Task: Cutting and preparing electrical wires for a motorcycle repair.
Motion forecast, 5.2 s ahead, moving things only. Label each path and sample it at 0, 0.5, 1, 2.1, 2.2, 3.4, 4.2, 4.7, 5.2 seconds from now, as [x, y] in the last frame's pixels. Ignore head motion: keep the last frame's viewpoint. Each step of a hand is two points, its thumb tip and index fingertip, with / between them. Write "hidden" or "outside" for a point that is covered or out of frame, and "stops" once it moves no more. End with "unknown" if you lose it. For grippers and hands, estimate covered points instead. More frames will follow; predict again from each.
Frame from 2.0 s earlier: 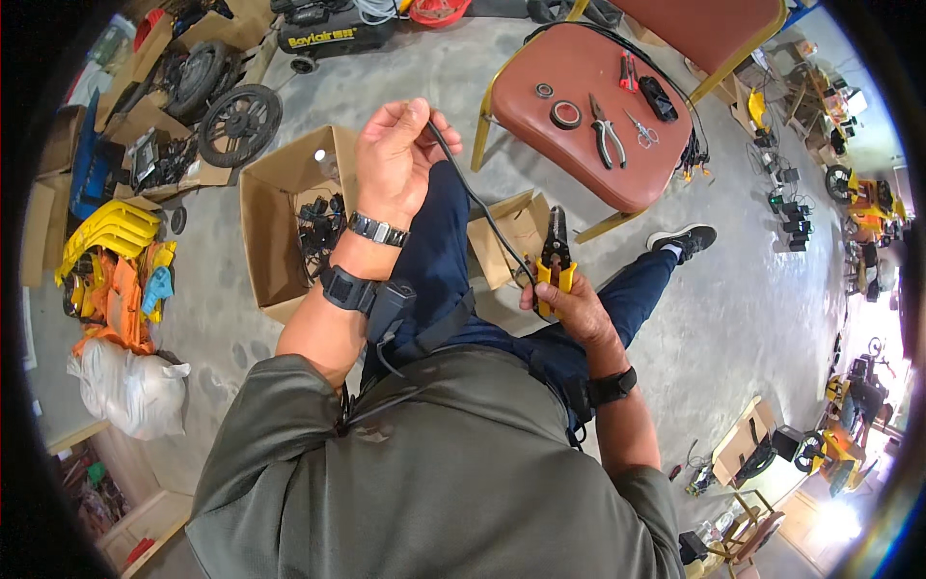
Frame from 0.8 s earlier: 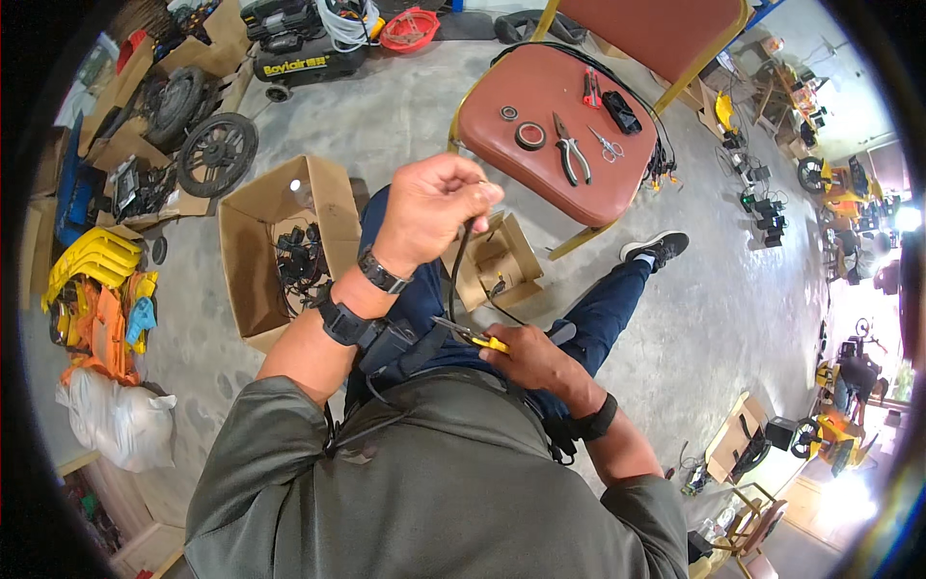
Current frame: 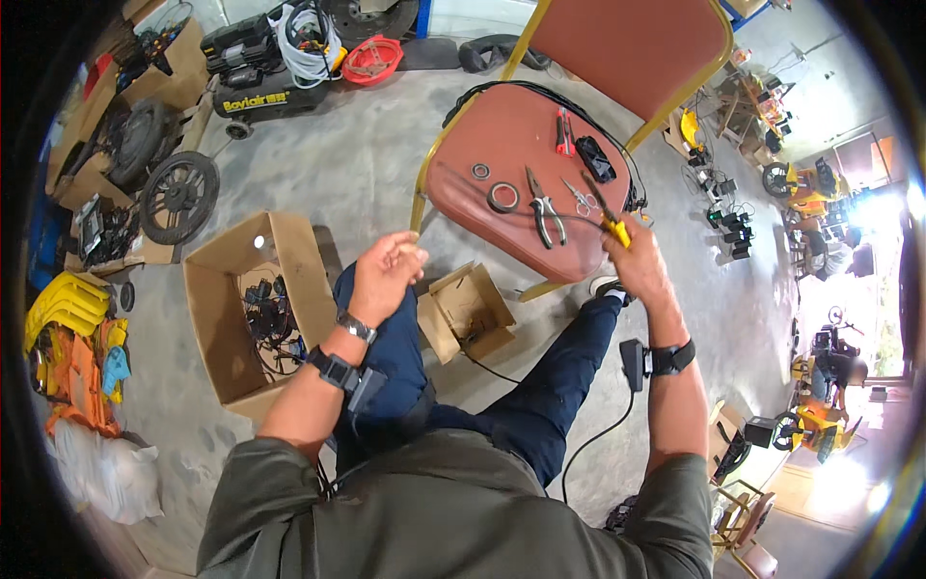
yellow-handled wire stripper: [609, 217] [548, 166] [575, 175] [579, 184] stops
short black wire piece: [518, 211] [491, 140] [503, 144] [517, 153] stops
left hand: [420, 255]/[416, 239] [416, 273]/[415, 258] [412, 267]/[411, 256] [393, 242]/[386, 254] [396, 243]/[387, 256] [414, 252]/[396, 262] unknown
right hand: [605, 240]/[605, 228] [552, 181]/[566, 174] [571, 189]/[587, 179] [559, 387]/[556, 383] stops

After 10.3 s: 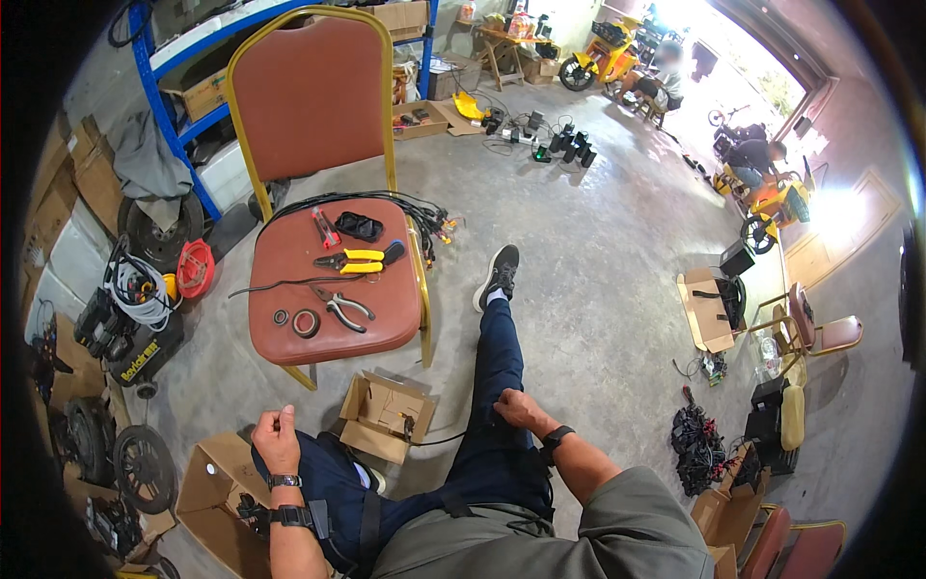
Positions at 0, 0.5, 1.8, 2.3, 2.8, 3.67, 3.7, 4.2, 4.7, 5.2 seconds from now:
black cable with connector: [450, 439] [450, 439] [451, 438] [448, 438] [448, 430] [446, 411] [444, 409] [427, 396] [411, 391] [417, 406]
left hand: [287, 408]/[282, 422] [286, 408]/[282, 423] [286, 408]/[283, 422] [285, 407]/[281, 421] [282, 402]/[279, 415] [286, 398]/[285, 411] [286, 399]/[285, 412] [388, 428]/[378, 399] [389, 432]/[383, 431] [398, 439]/[391, 437]
right hand: [496, 405]/[502, 404] [496, 405]/[502, 403] [495, 406]/[501, 405] [494, 405]/[500, 404] [515, 381]/[518, 383] [486, 398]/[484, 393] [484, 394]/[482, 390] [474, 368]/[471, 370] [455, 372]/[447, 359] [431, 350]/[420, 373]

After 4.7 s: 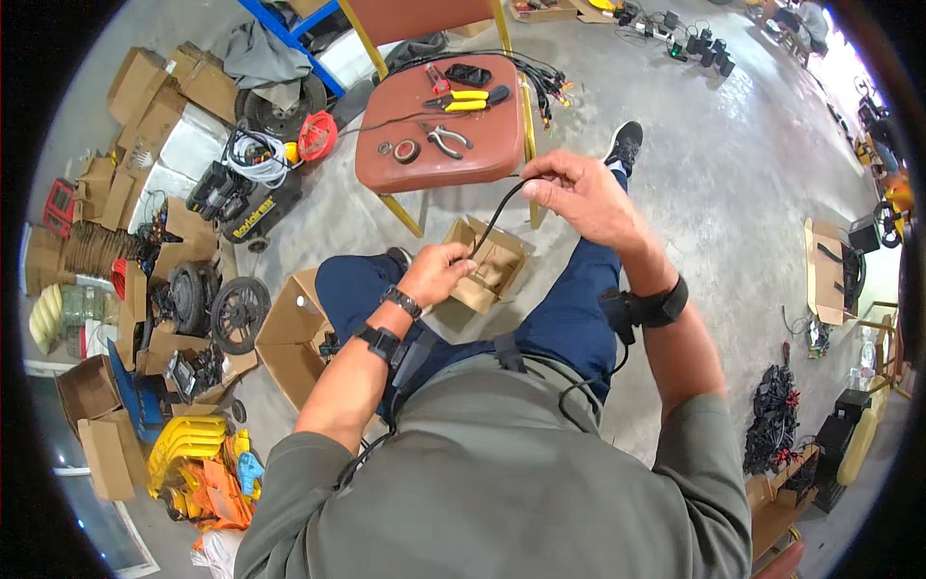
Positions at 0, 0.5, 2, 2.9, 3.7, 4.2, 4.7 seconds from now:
black cable with connector: [495, 217] [501, 238] [468, 254] hidden hidden hidden hidden
left hand: [471, 267]/[466, 266] [480, 278]/[474, 275] [473, 269]/[470, 266] [476, 300]/[476, 308] [481, 298]/[482, 309] stops
right hand: [531, 186]/[529, 179] [517, 171]/[504, 195] [463, 225]/[450, 245] [435, 270]/[451, 292] [457, 252]/[454, 287] [446, 258]/[449, 288] [443, 261]/[453, 290]

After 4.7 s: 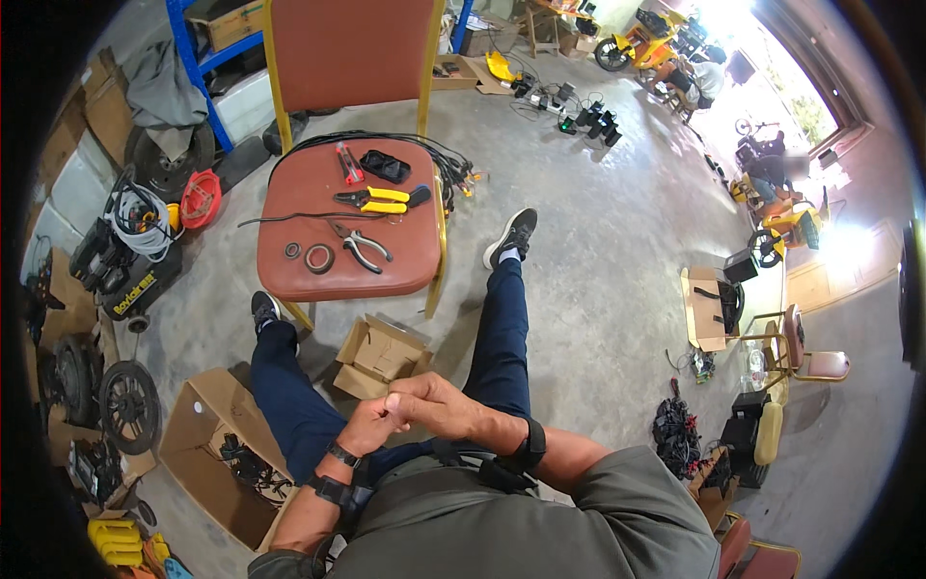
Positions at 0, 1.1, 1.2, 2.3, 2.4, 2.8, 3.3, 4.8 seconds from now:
black cable with connector: hidden [382, 361] [388, 366] [313, 357] [316, 359] [314, 361] [325, 392] [416, 366]
left hand: [405, 411]/[408, 416] [401, 414]/[402, 413] [404, 411]/[405, 400] [344, 387]/[343, 397] [346, 387]/[345, 397] [345, 390]/[345, 395] [333, 390]/[335, 395] [398, 416]/[389, 410]
right hand: [390, 399]/[399, 423] [404, 363]/[404, 405] [407, 364]/[396, 402] [793, 537]/[821, 534] [784, 542]/[811, 540] [762, 541]/[801, 536] [446, 277]/[468, 199] [409, 394]/[409, 393]

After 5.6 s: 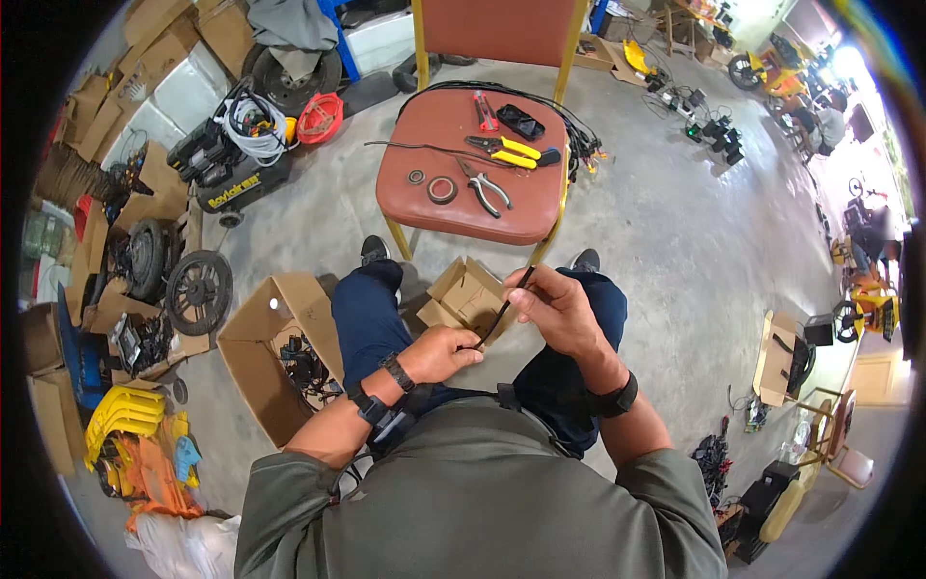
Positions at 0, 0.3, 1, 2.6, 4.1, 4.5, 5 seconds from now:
black cable with connector: [499, 316] [512, 299] [525, 293] [549, 288] [548, 281] stops
left hand: [478, 358]/[474, 352] [477, 353]/[475, 348] [473, 332]/[473, 343] [483, 328]/[483, 329] [473, 325]/[472, 319] stops
right hand: [512, 295]/[507, 290] [539, 249]/[530, 251] [582, 232]/[578, 241] [611, 235]/[603, 237] [597, 231]/[589, 235] [607, 229]/[600, 231] [593, 236]/[587, 233]

